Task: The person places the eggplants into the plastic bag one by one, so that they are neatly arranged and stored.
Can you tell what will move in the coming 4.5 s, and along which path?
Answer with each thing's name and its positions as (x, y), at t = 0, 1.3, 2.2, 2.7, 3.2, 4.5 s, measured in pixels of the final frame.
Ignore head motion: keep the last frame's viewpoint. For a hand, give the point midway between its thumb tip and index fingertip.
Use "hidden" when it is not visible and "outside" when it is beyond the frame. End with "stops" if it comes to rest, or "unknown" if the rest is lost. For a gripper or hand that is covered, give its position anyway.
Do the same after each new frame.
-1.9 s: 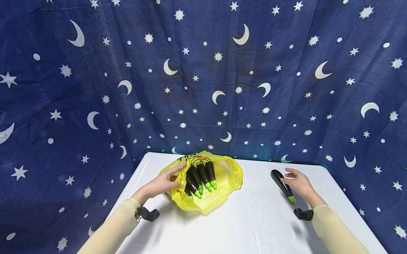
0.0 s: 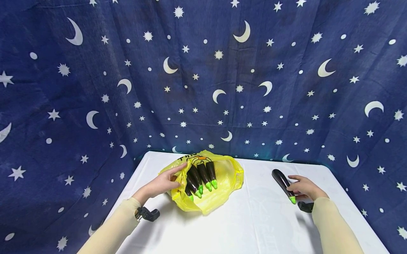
dark purple eggplant with green stem: (283, 184) (283, 184) (275, 178) (267, 175) (258, 176) (228, 178)
right hand: (291, 184) (290, 184) (281, 178) (274, 176) (265, 177) (235, 179)

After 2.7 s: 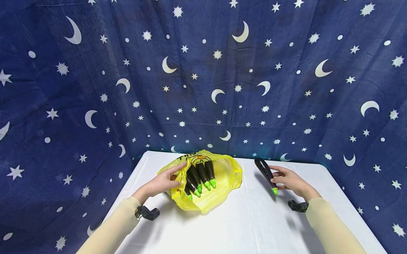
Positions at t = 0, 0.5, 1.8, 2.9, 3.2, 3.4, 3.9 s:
dark purple eggplant with green stem: (266, 174) (256, 175) (227, 178) (219, 174) stops
right hand: (272, 175) (263, 176) (234, 178) (223, 171) stops

